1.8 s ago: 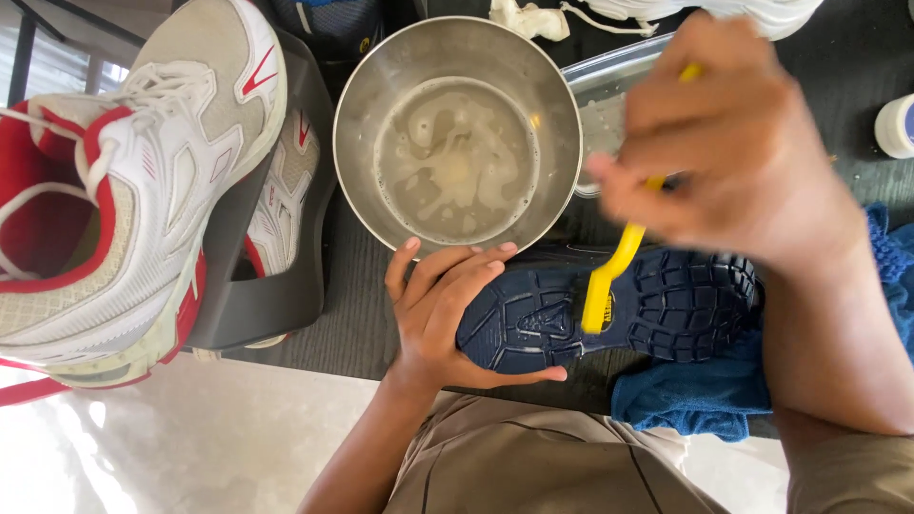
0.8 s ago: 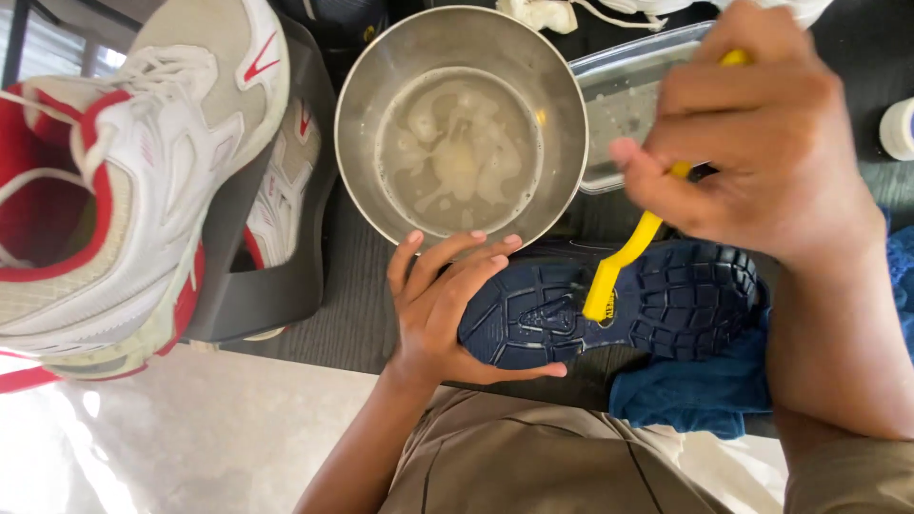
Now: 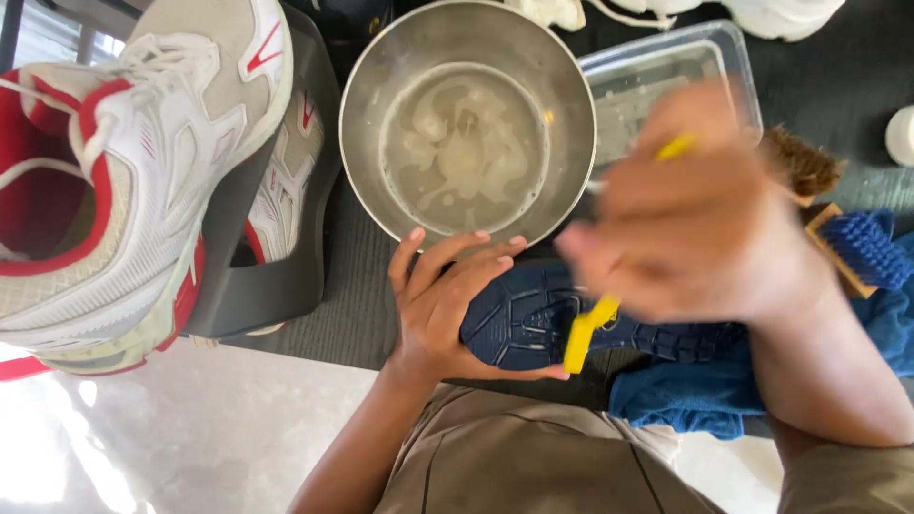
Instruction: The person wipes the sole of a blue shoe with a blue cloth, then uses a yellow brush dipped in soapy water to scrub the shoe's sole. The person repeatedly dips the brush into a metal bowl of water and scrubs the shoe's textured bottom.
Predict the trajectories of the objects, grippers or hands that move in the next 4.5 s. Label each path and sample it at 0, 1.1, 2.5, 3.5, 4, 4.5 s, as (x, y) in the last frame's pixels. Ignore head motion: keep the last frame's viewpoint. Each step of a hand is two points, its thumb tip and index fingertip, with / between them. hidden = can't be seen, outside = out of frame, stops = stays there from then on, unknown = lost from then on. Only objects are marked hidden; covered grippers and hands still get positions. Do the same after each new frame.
yellow scrub brush: (603, 311) (649, 241) (614, 340) (546, 140) (557, 153) (717, 302)
navy blue shoe with treaded sole: (607, 320) (620, 304) (612, 342) (618, 303) (622, 311) (643, 318)
left hand: (577, 378)/(506, 265) (574, 390)/(505, 262) (576, 366)/(511, 263) (577, 366)/(508, 263) (573, 374)/(517, 293) (592, 377)/(579, 299)
right hand: (572, 235)/(640, 272) (608, 127)/(691, 182) (627, 213)/(687, 277) (573, 136)/(567, 124) (591, 127)/(592, 139) (778, 233)/(789, 279)

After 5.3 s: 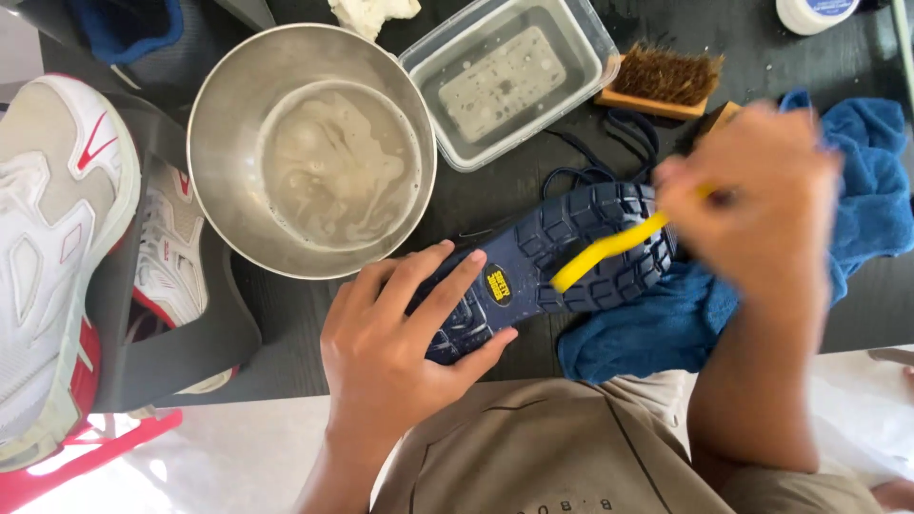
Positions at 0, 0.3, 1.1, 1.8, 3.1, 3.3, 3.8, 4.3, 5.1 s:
yellow scrub brush: (636, 236) (609, 254) (615, 245) (670, 265) (721, 278) (741, 257) (705, 275) (739, 237) (698, 224)
left hand: (512, 314)/(481, 258) (513, 310)/(481, 254) (521, 316)/(485, 227) (523, 316)/(503, 220) (534, 327)/(499, 248) (538, 318)/(500, 238) (544, 321)/(497, 235) (546, 326)/(498, 243) (556, 323)/(499, 245)
right hand: (674, 152)/(696, 215) (644, 173)/(654, 234) (643, 169)/(677, 232) (723, 197)/(741, 261) (775, 217)/(784, 286) (786, 192)/(801, 248) (727, 208)/(754, 260) (796, 183)/(806, 233) (767, 161)/(774, 230)

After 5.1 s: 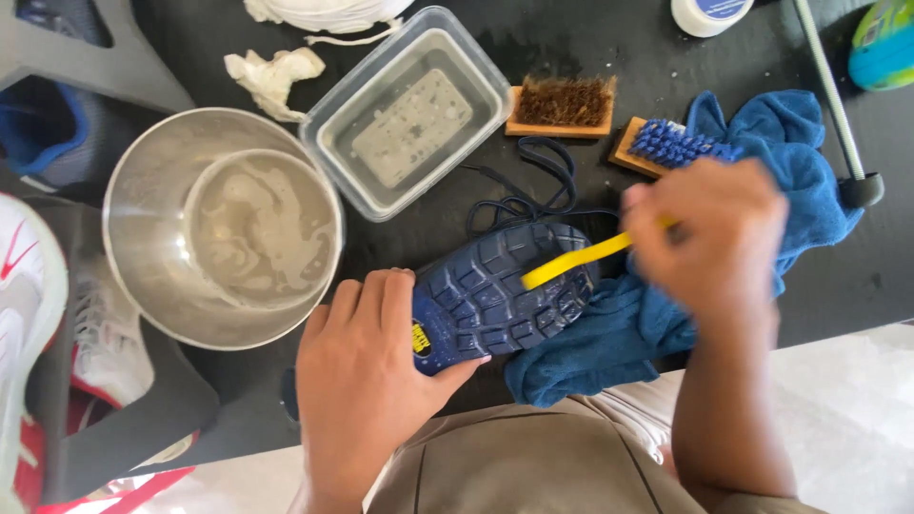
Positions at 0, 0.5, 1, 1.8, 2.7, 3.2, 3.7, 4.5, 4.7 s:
yellow scrub brush: (600, 251) (553, 296) (562, 282) (510, 308) (544, 290) (590, 262) (617, 264) (534, 302) (520, 315)
navy blue shoe with treaded sole: (443, 314) (443, 316) (441, 321) (437, 324) (438, 326) (444, 328) (440, 327) (427, 329) (382, 357)
left hand: (481, 361)/(406, 296) (481, 361)/(405, 297) (482, 363)/(401, 295) (473, 362)/(414, 277) (477, 365)/(416, 278) (479, 365)/(428, 268) (474, 366)/(423, 272) (436, 385)/(407, 321) (361, 434)/(307, 385)
right hand: (652, 185)/(669, 251) (590, 224)/(617, 285) (626, 212)/(641, 279) (555, 241)/(584, 306) (598, 226)/(611, 288) (646, 192)/(665, 263) (659, 199)/(683, 260) (587, 238)/(606, 312) (554, 246)/(597, 319)

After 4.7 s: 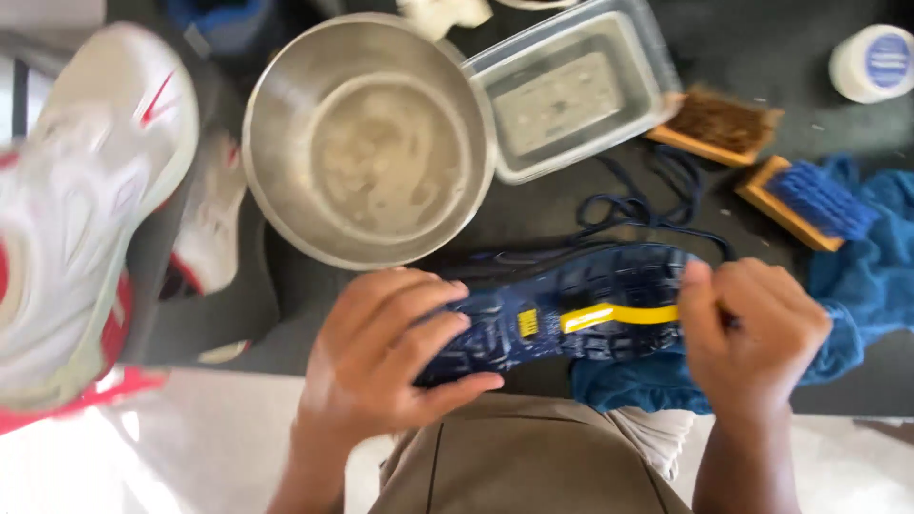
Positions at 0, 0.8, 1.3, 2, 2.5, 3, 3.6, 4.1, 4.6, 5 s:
yellow scrub brush: (640, 316) (415, 161) (542, 180) (532, 302) (557, 289) (568, 307) (553, 312) (543, 339) (558, 355) (531, 355)
navy blue shoe with treaded sole: (543, 314) (484, 320) (492, 299) (519, 302) (527, 296) (523, 299) (523, 300) (516, 299) (513, 300) (503, 307)
left hand: (501, 384)/(457, 321) (458, 416)/(401, 300) (463, 399)/(406, 274) (499, 372)/(419, 280) (511, 359)/(418, 281) (505, 364)/(410, 282) (505, 356)/(423, 291) (499, 356)/(428, 291) (499, 354)/(425, 296) (491, 357)/(422, 301)
right hand: (700, 257)/(730, 338) (447, 156)/(457, 166) (568, 154)/(572, 147) (554, 288)/(564, 291) (570, 276)/(599, 278) (576, 295)/(611, 305) (567, 297)/(582, 303) (555, 335)/(576, 331) (580, 364)/(607, 364) (544, 358)/(569, 357)

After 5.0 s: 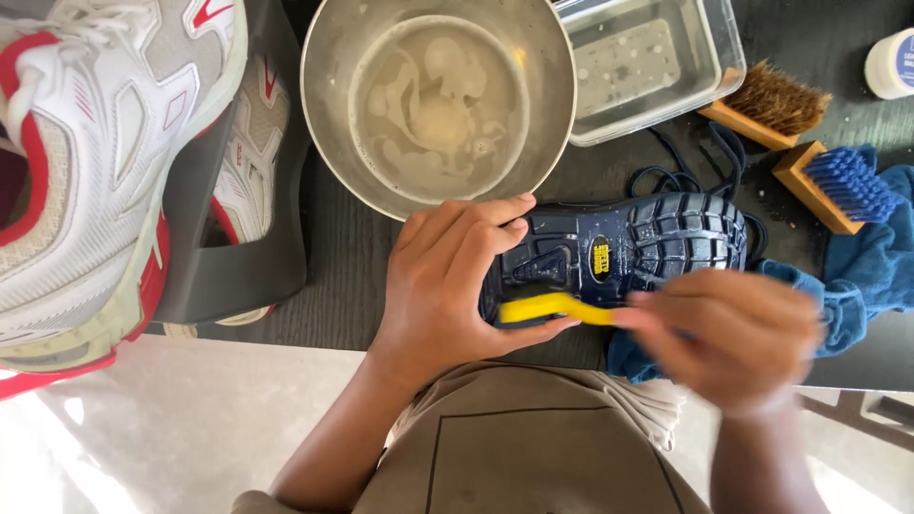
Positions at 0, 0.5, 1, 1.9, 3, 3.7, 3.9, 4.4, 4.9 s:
yellow scrub brush: (600, 316) (621, 312) (683, 243) (648, 222) (617, 238) (637, 245) (623, 183) (516, 109) (648, 222)
navy blue shoe with treaded sole: (606, 257) (611, 258) (625, 252) (618, 251) (622, 248) (600, 258) (590, 255) (579, 232) (587, 231)
left hand: (585, 311)/(512, 250) (575, 302)/(517, 241) (588, 310)/(526, 232) (572, 311)/(493, 166) (580, 312)/(473, 166) (565, 332)/(515, 195) (557, 338)/(486, 214) (544, 316)/(484, 206) (549, 318)/(487, 206)
right hand: (616, 318)/(642, 318) (645, 307)/(659, 306) (702, 234)/(723, 228) (659, 202)/(680, 210) (630, 231)/(663, 246) (671, 217)/(663, 231) (649, 209)/(689, 158) (552, 111)/(531, 95) (688, 175)/(694, 183)

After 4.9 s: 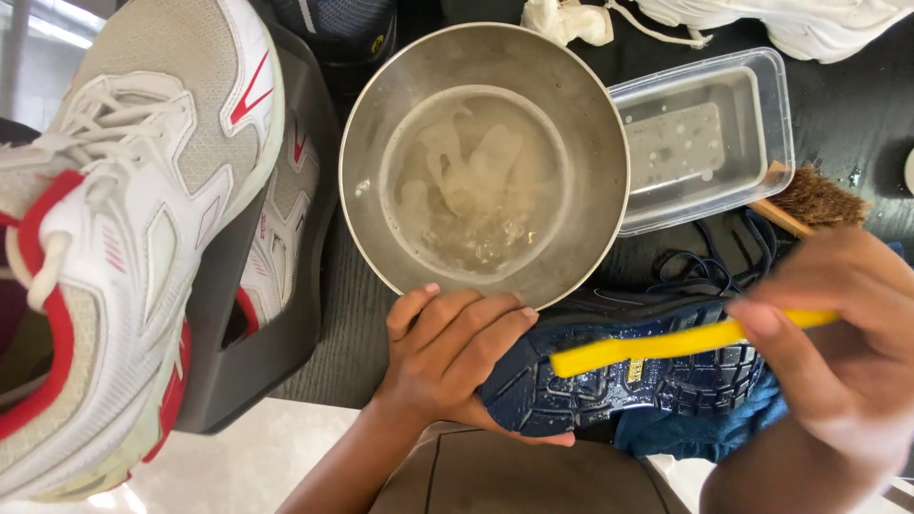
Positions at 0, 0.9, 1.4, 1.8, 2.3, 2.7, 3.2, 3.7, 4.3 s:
yellow scrub brush: (688, 340) (645, 392) (692, 360) (639, 391) (694, 370) (670, 391) (635, 421) (604, 346) (592, 339)
navy blue shoe with treaded sole: (633, 364) (658, 377) (659, 380) (658, 376) (660, 369) (656, 364) (662, 383) (664, 395) (658, 386)
left hand: (583, 448)/(526, 317) (629, 436)/(573, 337) (632, 437)/(571, 339) (626, 434)/(569, 338) (626, 430)/(568, 335) (630, 423)/(570, 330) (623, 426)/(524, 325) (608, 415)/(477, 332) (620, 423)/(498, 340)
right hand: (738, 303)/(742, 308) (734, 324)/(714, 393) (809, 298)/(790, 374) (731, 320)/(712, 395) (788, 286)/(794, 381) (751, 315)/(759, 395) (695, 342)/(705, 404) (597, 221)/(696, 291) (546, 233)/(643, 292)

